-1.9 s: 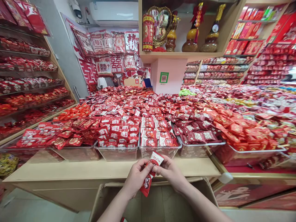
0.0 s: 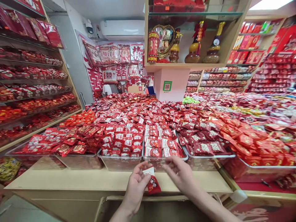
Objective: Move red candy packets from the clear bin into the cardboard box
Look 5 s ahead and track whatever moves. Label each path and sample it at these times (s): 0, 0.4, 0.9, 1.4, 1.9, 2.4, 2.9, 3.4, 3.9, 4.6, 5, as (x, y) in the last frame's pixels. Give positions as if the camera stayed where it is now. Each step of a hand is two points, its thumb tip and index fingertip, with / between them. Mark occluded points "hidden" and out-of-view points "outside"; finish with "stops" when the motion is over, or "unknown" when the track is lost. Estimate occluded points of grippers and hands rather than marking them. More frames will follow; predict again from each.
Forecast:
red and white candy packet: (152, 181) (152, 179) (155, 182) (156, 175) (155, 130) (152, 132) stops
left hand: (150, 173)/(147, 163) (150, 173)/(146, 165) (153, 176)/(150, 171) (145, 169)/(143, 164) (150, 173)/(149, 170) (151, 175)/(151, 174) (153, 176)/(153, 175) (156, 179)/(154, 178) (157, 183)/(156, 182) stops
right hand: (163, 166)/(164, 161) (155, 178)/(155, 177) (157, 179)/(157, 179) (160, 175)/(158, 176) (157, 132)/(157, 128) (157, 131)/(154, 132) (173, 148)/(170, 142) (170, 146)/(167, 144) (167, 146)/(162, 149) (174, 151)/(172, 143) (171, 152)/(168, 145)

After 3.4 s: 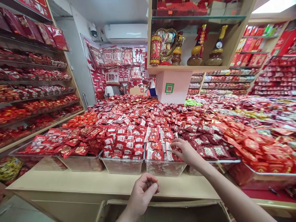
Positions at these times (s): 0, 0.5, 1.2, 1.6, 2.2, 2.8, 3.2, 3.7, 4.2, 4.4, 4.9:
left hand: (158, 184)/(157, 183) (160, 188)/(159, 186) (160, 188)/(159, 186) (160, 188)/(159, 186) (160, 188)/(159, 186) (160, 190)/(160, 187) (159, 195)/(161, 191) (159, 196)/(161, 191) (173, 172)/(176, 161) (177, 164)/(173, 151) (177, 163)/(173, 151)
right hand: (172, 149)/(169, 147) (169, 149)/(164, 152) (177, 155)/(175, 147) (174, 155)/(171, 149) (171, 151)/(170, 148) (173, 152)/(171, 146) (177, 154)/(174, 146) (175, 155)/(172, 145) (178, 150)/(172, 147) (181, 151)/(173, 146) (181, 153)/(175, 145)

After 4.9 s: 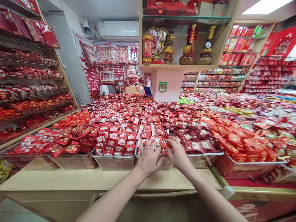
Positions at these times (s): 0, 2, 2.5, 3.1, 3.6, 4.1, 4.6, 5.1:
red and white candy packet: hidden (152, 219) (152, 178) (153, 185) (153, 186) (154, 178) (176, 141) (167, 127)
red and white candy packet: hidden hidden (149, 207) (146, 211) (144, 212) (149, 209) (145, 204) (144, 201)
left hand: (165, 157)/(162, 147) outside (152, 185)/(153, 181) (150, 188)/(151, 184) (149, 189)/(151, 184) (150, 188)/(152, 185) (145, 181)/(144, 173) (147, 184)/(147, 178)
right hand: (170, 148)/(165, 141) outside (156, 175)/(156, 179) (157, 186)/(158, 184) (157, 194)/(157, 196) (161, 182)/(161, 173) (173, 144)/(175, 138) (167, 129)/(168, 124)

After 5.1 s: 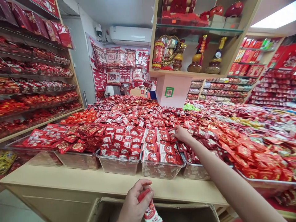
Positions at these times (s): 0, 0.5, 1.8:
red and white candy packet: (149, 210) (148, 206) (157, 184)
left hand: (153, 192)/(152, 185) (152, 190)/(152, 186) (156, 185)/(153, 176)
right hand: (173, 135)/(174, 130) (175, 131)/(176, 130) (163, 183)/(163, 184)

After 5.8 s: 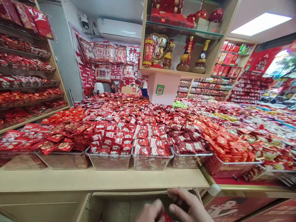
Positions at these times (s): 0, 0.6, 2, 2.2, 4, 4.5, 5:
red and white candy packet: (165, 217) (158, 190) (169, 152) (170, 152) hidden hidden hidden
left hand: (165, 207)/(166, 212) (157, 191)/(155, 191) (165, 156)/(163, 145) (165, 156)/(164, 145) unknown
right hand: (171, 202)/(168, 194) (162, 195)/(161, 193) (170, 150)/(167, 145) (171, 149)/(169, 145) (151, 187)/(143, 188) (152, 194)/(145, 196) (156, 198)/(151, 194)

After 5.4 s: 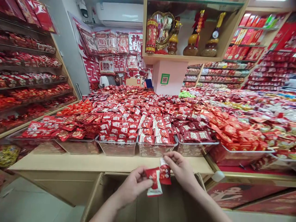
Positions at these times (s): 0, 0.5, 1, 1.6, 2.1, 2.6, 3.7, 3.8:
red and white candy packet: (165, 171) (155, 167) (153, 182) (144, 162) (150, 164) (149, 136) (146, 138) (146, 138)
red and white candy packet: (154, 181) (143, 171) (140, 170) (127, 162) (131, 163) (126, 160) (146, 157) (145, 158)
left hand: (153, 182)/(155, 175) (154, 167)/(152, 163) (149, 170)/(144, 169) (137, 157)/(133, 157) (139, 158)/(135, 158) (134, 157)/(130, 159) (149, 162)/(149, 152) (149, 162)/(148, 152)
right hand: (164, 158)/(163, 158) (157, 161)/(159, 155) (151, 177)/(152, 170) (159, 159)/(158, 160) (155, 165)/(155, 171) (153, 136)/(152, 133) (150, 154)/(152, 158) (151, 153)/(153, 158)

